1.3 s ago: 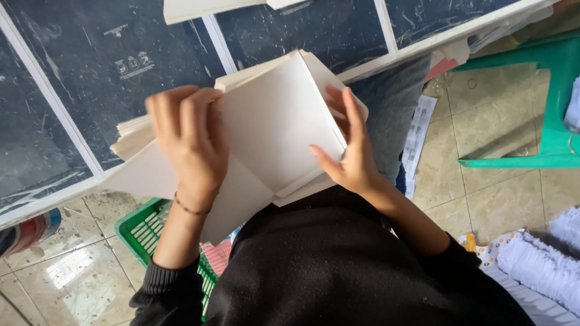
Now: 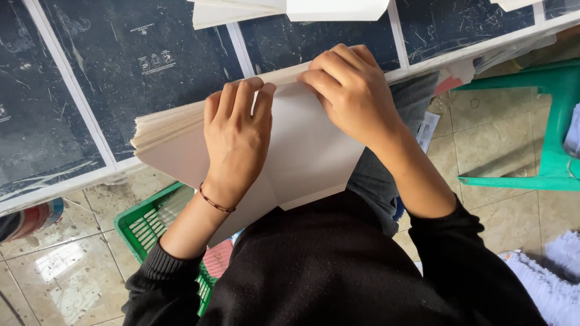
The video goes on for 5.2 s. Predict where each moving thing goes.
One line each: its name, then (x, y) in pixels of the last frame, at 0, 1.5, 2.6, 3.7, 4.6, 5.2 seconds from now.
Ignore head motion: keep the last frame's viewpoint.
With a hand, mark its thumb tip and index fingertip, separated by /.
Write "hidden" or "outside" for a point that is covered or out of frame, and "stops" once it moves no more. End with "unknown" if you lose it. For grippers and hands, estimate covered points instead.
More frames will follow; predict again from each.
large stack of white die-cut paper blanks: (267, 154) (267, 152) (284, 148) (273, 154) (264, 157) (264, 164)
thin bunch of white paper blanks: (276, 149) (274, 136) (298, 31) (216, 24) (216, 24) hidden
thin bunch of white paper blanks: hidden hidden hidden (279, 156) (270, 140) (275, 140)
left hand: (253, 92)/(268, 90) (263, 84)/(261, 85) (267, 87)/(272, 70) (277, 102)/(278, 104) (267, 82)/(263, 85) (268, 86)/(263, 84)
right hand: (313, 68)/(306, 79) (298, 140)/(322, 114) (408, 29)/(412, 38) (303, 94)/(306, 98) (307, 133)/(321, 120) (339, 154)/(349, 93)

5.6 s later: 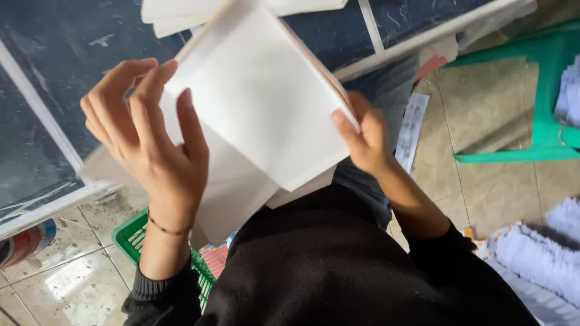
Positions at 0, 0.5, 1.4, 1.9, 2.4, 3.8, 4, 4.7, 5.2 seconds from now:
large stack of white die-cut paper blanks: (227, 186) (245, 151) (248, 158) (241, 160) (239, 166) (240, 157) (247, 158) (245, 159) (249, 152)
thin bunch of white paper blanks: (240, 118) (177, 28) (177, 28) (177, 28) (177, 28) hidden hidden hidden hidden
thin bunch of white paper blanks: hidden hidden (246, 155) (254, 147) (263, 133) (222, 17) outside stops
thin bunch of white paper blanks: hidden hidden hidden hidden hidden hidden (251, 153) (248, 154) (262, 160)
left hand: (179, 87)/(170, 65) (231, 98)/(228, 77) (221, 100)/(235, 113) (238, 95)/(232, 100) (226, 86)/(222, 94) (221, 91)/(227, 83) (221, 92)/(232, 83) (217, 88)/(227, 101) (248, 106)/(242, 110)
right hand: (338, 115)/(331, 108) outside (269, 78)/(282, 98) (339, 90)/(347, 64) (304, 118)/(309, 104) (314, 14)/(335, 22) (278, 67)/(263, 59) (284, 59)/(287, 86) (279, 106)/(275, 99)

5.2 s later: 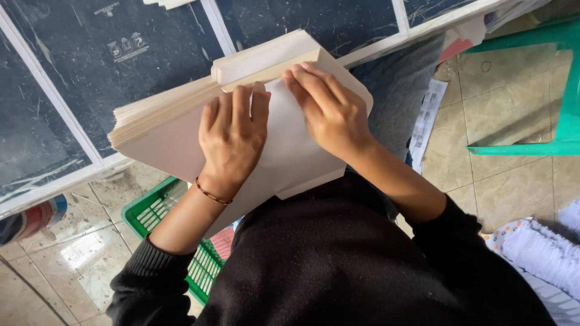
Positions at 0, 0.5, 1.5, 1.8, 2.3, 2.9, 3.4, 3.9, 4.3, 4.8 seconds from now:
large stack of white die-cut paper blanks: (258, 136) (244, 145) (241, 154) (234, 184) (251, 133) (258, 138) (258, 138) (260, 147) (257, 140) (248, 141)
thin bunch of white paper blanks: (272, 145) (259, 123) (255, 126) (251, 103) outside outside stops
thin bunch of white paper blanks: hidden hidden hidden hidden hidden (262, 132) (262, 133) (269, 151) (267, 134) (261, 121)
left hand: (259, 87)/(253, 91) (230, 66)/(229, 72) (228, 75)/(229, 76) (155, 62)/(161, 52) (241, 76)/(237, 51) (240, 81)/(244, 73) (241, 69)/(241, 79) (258, 96)/(255, 95) (251, 70)/(245, 74) (232, 64)/(235, 67)
right hand: (292, 88)/(287, 80) (347, 83)/(368, 81) (303, 141)/(339, 67) (354, 116)/(351, 105) outside (286, 52)/(284, 57) (286, 51)/(294, 66) (282, 80)/(285, 80) (352, 88)/(365, 62) (339, 93)/(350, 87)

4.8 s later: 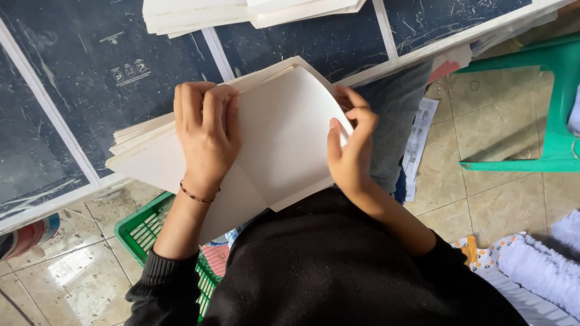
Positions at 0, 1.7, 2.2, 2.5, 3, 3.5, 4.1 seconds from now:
thin bunch of white paper blanks: (258, 145) (250, 11) (235, 26) stops
thin bunch of white paper blanks: hidden hidden (238, 161) (238, 167) (240, 162) (247, 165) (245, 149)
left hand: (231, 93)/(234, 95) (226, 95)/(224, 78) (225, 97)/(234, 92) (234, 96)/(233, 113) (235, 94)/(233, 110) (248, 101)/(241, 102) (226, 96)/(228, 94)
right hand: (332, 119)/(343, 114) outside (279, 69)/(263, 74) (284, 71)/(280, 93) (272, 77)/(285, 98) (316, 106)/(306, 86) (299, 131)/(313, 108)

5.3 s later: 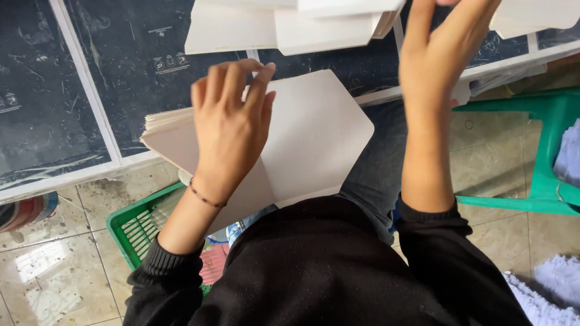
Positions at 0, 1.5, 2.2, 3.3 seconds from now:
large stack of white die-cut paper blanks: (267, 149) (280, 148) (265, 158) (260, 150)
thin bunch of white paper blanks: (304, 6) outside stops
thin bunch of white paper blanks: hidden (287, 154) (279, 140) (270, 140)
left hand: (268, 89)/(269, 69) (276, 102)/(280, 108) (266, 84)/(266, 86) (266, 84)/(263, 91)
right hand: outside/(445, 5) (306, 104)/(303, 100) (366, 125)/(383, 118) (278, 175)/(305, 116)

